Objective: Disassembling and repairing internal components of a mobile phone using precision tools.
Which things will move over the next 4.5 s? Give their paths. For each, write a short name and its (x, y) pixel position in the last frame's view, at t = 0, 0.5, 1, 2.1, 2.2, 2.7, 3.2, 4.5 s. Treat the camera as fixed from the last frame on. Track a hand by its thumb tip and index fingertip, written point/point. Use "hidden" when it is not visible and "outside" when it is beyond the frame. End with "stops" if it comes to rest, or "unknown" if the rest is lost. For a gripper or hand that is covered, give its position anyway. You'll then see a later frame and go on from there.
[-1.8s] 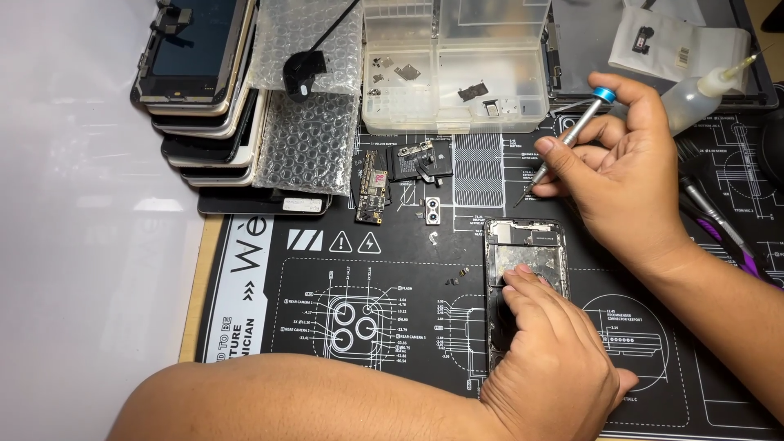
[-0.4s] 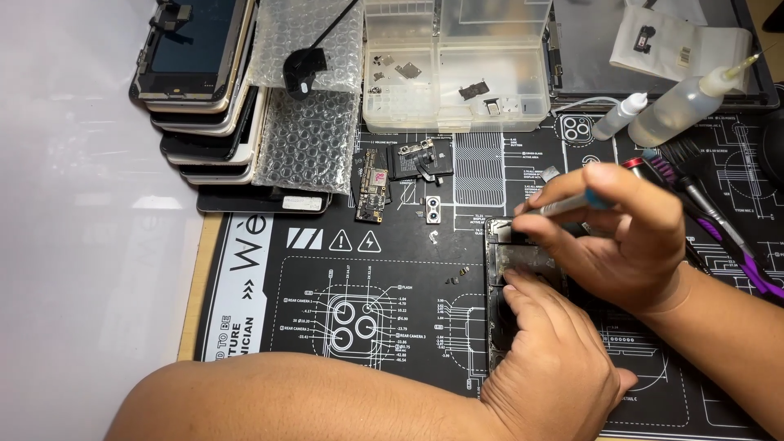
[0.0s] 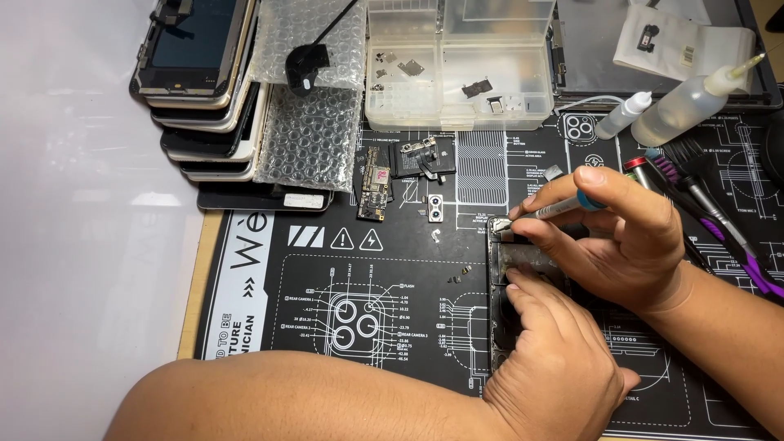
silver precision screwdriver with blue cap: (550, 211) (547, 206) (538, 215) (529, 214) (529, 215) (529, 218) (575, 209) (719, 152)
opened phone chassis: (524, 290) (526, 290) (526, 291) (526, 290) (525, 290) (527, 290) (528, 292) (545, 320)
left hand: (635, 372)/(554, 283) (636, 370)/(554, 282) (637, 371)/(556, 285) (637, 370)/(555, 285) (637, 370)/(553, 285) (637, 370)/(557, 285) (638, 357)/(557, 279) (604, 277)/(523, 217)
right hand: (523, 232)/(587, 179) (520, 227)/(576, 172) (519, 232)/(557, 191) (530, 228)/(547, 182) (514, 226)/(545, 189) (527, 232)/(545, 192) (558, 218)/(622, 177) (685, 162)/outside

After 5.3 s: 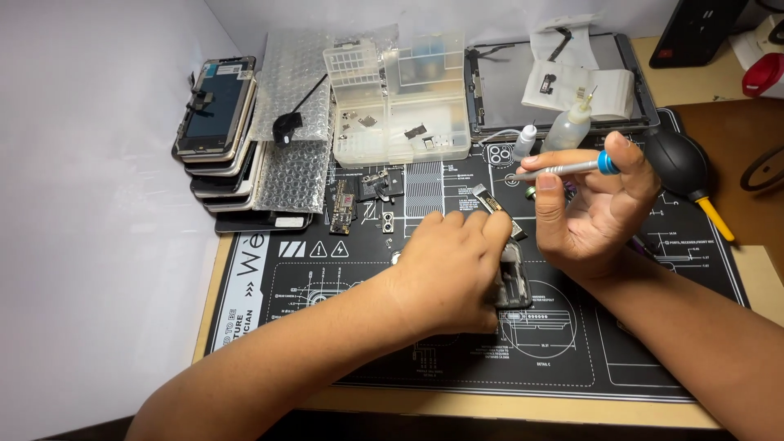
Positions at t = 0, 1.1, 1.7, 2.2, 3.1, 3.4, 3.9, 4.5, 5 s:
silver precision screwdriver with blue cap: (565, 169) (499, 194) (498, 199) (496, 203) (454, 210) (447, 218) (453, 209) stops
opened phone chassis: (496, 279) (460, 284) stops
phone logic board: (342, 208) (342, 208) (342, 208) (344, 212) (348, 219) (346, 212) (345, 210) (347, 208) (365, 192)
left hand: (492, 319)/(493, 237) (443, 235)/(445, 233) (437, 265)/(443, 243) (390, 130)/(386, 135) (335, 235)/(341, 201) (339, 238)/(335, 202) (342, 236)/(333, 196) (349, 239)/(327, 191) (376, 224)/(349, 173)
right hand: (547, 177)/(610, 141) (486, 204)/(538, 145) (495, 208)/(522, 178) (492, 210)/(511, 188) (465, 207)/(450, 203) (452, 216)/(441, 211) (460, 210)/(450, 206) stops

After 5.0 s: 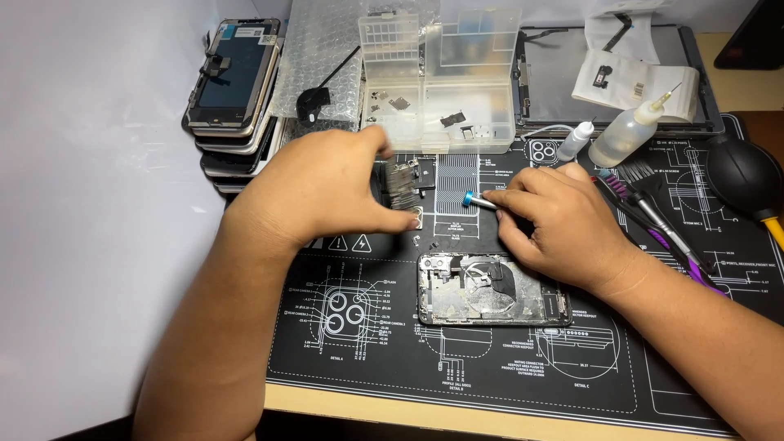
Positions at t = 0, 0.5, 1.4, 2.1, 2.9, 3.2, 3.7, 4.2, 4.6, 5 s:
phone logic board: (399, 185) (488, 179) (502, 216) (472, 262) (467, 269) stops
left hand: (411, 222)/(381, 162) (516, 214)/(453, 149) (447, 254)/(461, 238) (446, 244)/(459, 243) (448, 245)/(452, 246) (441, 254)/(448, 251) (428, 262)/(437, 258) (430, 264)/(442, 253) stops
right hand: (500, 211)/(492, 201) (517, 215)/(523, 165) (528, 228)/(523, 211) (502, 261)/(483, 258) (491, 280)/(476, 267) (494, 283)/(477, 263) (494, 289)/(474, 265) (496, 287)/(474, 267) (491, 284)/(469, 265) (486, 285)/(470, 264)

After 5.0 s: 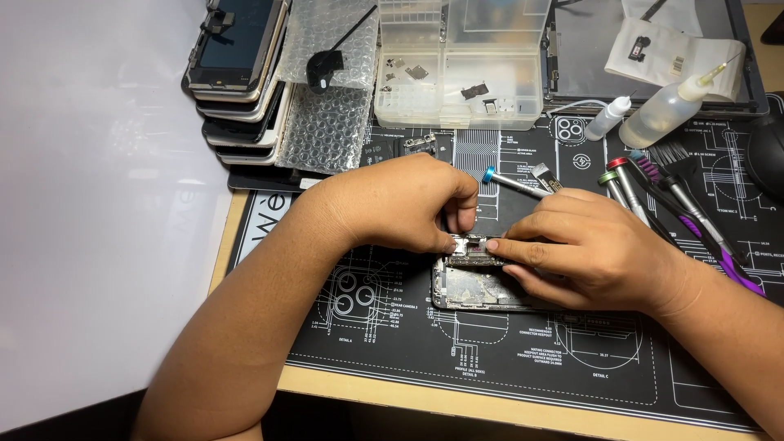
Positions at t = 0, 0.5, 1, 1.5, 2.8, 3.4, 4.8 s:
left hand: (444, 240)/(457, 233) (440, 233)/(457, 229) (440, 238)/(457, 232) (459, 286)/(469, 235) (457, 261)/(474, 241) (454, 261)/(470, 239) (441, 245)/(464, 231)
right hand: (507, 270)/(491, 247) (502, 267)/(485, 246) (497, 269)/(489, 245) (501, 269)/(487, 247) (531, 265)/(522, 253) (526, 272)/(529, 268) (507, 273)/(530, 263)

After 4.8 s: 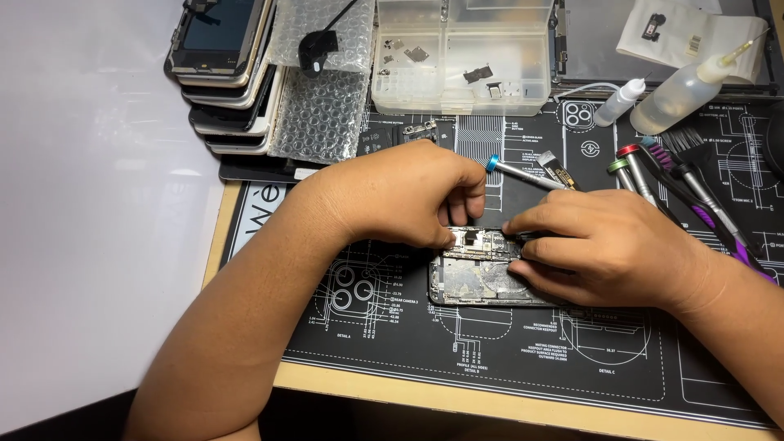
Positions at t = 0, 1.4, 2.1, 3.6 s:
left hand: (442, 238)/(467, 223) (470, 275)/(479, 237) (483, 262)/(488, 234) (487, 252)/(485, 233)
right hand: (511, 267)/(536, 257) (534, 247)/(526, 235) (531, 233)/(535, 226) (543, 248)/(531, 234)

